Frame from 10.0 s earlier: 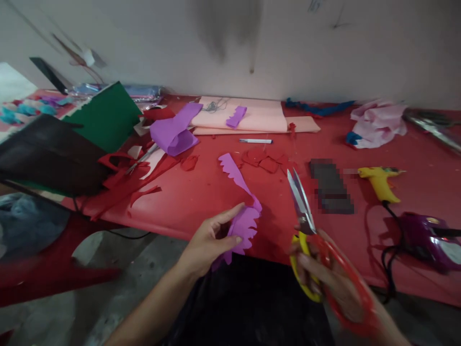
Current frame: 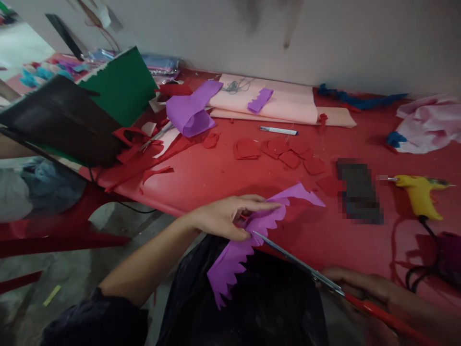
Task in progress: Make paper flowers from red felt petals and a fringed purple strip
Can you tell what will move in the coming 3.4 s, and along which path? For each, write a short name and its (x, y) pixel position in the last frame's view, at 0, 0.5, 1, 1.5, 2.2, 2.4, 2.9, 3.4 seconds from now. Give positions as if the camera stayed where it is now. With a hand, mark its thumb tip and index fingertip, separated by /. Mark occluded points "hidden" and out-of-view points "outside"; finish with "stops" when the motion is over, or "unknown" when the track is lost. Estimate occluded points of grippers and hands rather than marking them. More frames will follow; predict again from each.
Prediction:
long fringed purple strip: (256, 229) (254, 229) (235, 192) (243, 193) (244, 193) (247, 200) (251, 199) (249, 196)
scissors with red and yellow handles: hidden hidden (332, 222) (321, 206) stops
left hand: (248, 236)/(288, 208) (247, 237)/(289, 209) (238, 197)/(226, 163) (249, 207)/(236, 169) (249, 203)/(241, 169) (249, 171)/(245, 154) (248, 163)/(234, 133) (223, 153)/(206, 137)

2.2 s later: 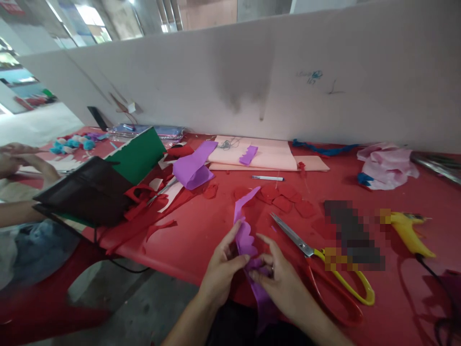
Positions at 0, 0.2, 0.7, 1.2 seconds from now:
left hand: (252, 257)/(241, 220) (249, 222)/(243, 203) (246, 213)/(231, 185) (224, 207)/(208, 192)
right hand: (251, 269)/(255, 236) (254, 285)/(258, 247) (261, 288)/(262, 253) (262, 280)/(262, 252)

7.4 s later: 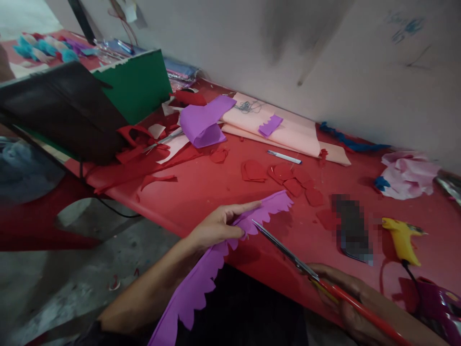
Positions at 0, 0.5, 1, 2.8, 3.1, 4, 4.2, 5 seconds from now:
long fringed purple strip: (215, 258) (216, 257) (229, 245) (270, 223) (260, 216) (232, 208) (227, 204) (223, 197)
scissors with red and yellow handles: (317, 279) (314, 269) (312, 261) (307, 236) stops
left hand: (245, 236)/(263, 205) (246, 236)/(263, 203) (249, 216)/(241, 181) (260, 172)/(248, 147) (234, 164)/(214, 137) (181, 154)/(165, 130) (173, 154)/(153, 126) (289, 238)/(303, 211)

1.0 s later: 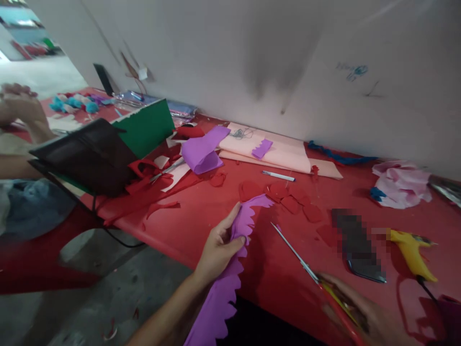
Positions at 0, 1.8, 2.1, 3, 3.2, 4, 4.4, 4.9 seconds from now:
long fringed purple strip: (230, 269) (269, 243) (259, 236) (233, 230) (228, 226) (223, 219) (222, 205) (235, 203)
scissors with red and yellow handles: (320, 283) (310, 255) stops
left hand: (247, 238)/(238, 203) (254, 194)/(242, 172) (230, 189)/(211, 166) (184, 181)/(169, 162) (176, 183)/(160, 160) (291, 258)/(300, 229) (295, 213)/(303, 192) (311, 211)/(306, 209)

